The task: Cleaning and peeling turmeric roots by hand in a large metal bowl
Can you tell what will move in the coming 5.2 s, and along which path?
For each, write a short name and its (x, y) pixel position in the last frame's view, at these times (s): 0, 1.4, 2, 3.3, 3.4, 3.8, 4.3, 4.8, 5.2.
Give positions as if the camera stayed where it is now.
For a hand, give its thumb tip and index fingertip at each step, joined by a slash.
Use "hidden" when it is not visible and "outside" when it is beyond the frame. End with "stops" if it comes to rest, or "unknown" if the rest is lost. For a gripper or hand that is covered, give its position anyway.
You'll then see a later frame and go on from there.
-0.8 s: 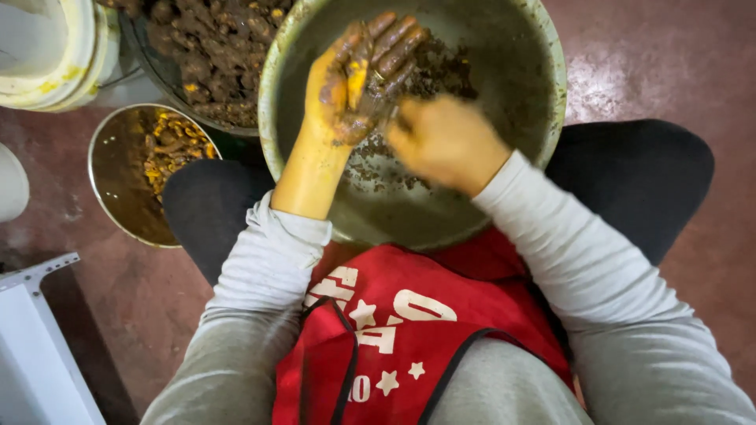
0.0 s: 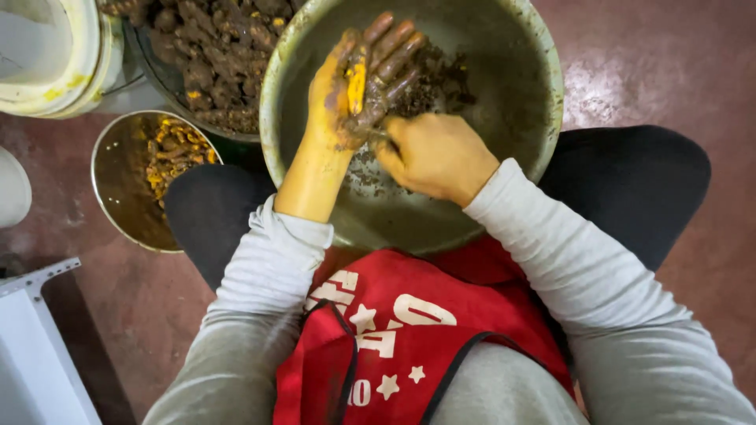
muddy orange turmeric root: (357, 83) (357, 90) (369, 85) (390, 81) (393, 82) (377, 76) (376, 84) (364, 77) (373, 84)
small muddy peeling knife: (378, 136) (391, 104) (422, 76) (414, 69) (425, 67) (406, 67) (407, 75) (417, 65) (402, 82)
left hand: (352, 33)/(394, 23) (338, 35)/(363, 44) (336, 66)/(357, 65) (389, 118)/(411, 46) (389, 117)/(409, 49) (381, 100)/(391, 38) (378, 101)/(392, 49) (362, 91)/(378, 38) (374, 103)/(386, 50)
right hand: (377, 140)/(399, 138) (388, 116)/(405, 113) (413, 88)/(423, 90) (411, 81)/(435, 82) (432, 65)/(449, 56) (409, 74)/(414, 61) (406, 82)/(403, 50) (415, 82)/(415, 49) (404, 94)/(395, 39)

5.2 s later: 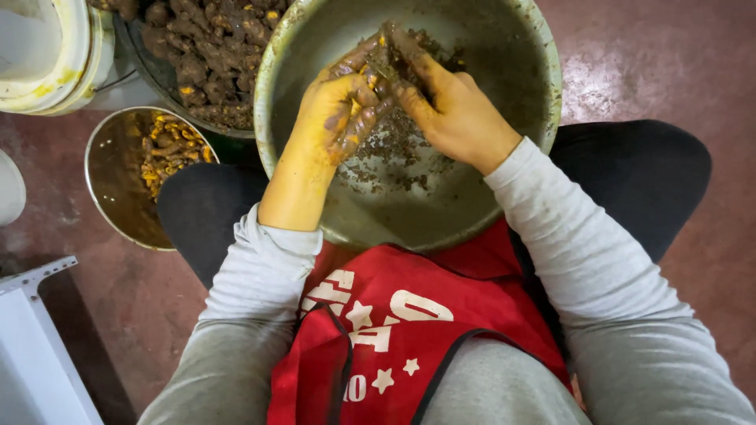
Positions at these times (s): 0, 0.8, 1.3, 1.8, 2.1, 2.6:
muddy orange turmeric root: (370, 78) (373, 74) (369, 79) (390, 59) (367, 67) (373, 61)
small muddy peeling knife: (399, 76) (405, 65) (401, 71) (428, 34) (401, 72) (430, 87)
left hand: (371, 97)/(383, 43) (381, 102)/(389, 56) (381, 96)/(378, 32) (382, 98)/(386, 41) (366, 84)/(392, 32) (368, 81)/(394, 37)
right hand: (401, 88)/(392, 31) (408, 74)/(403, 42) (403, 87)/(395, 42) (426, 46)/(428, 25) (396, 87)/(393, 41) (420, 56)/(413, 57)

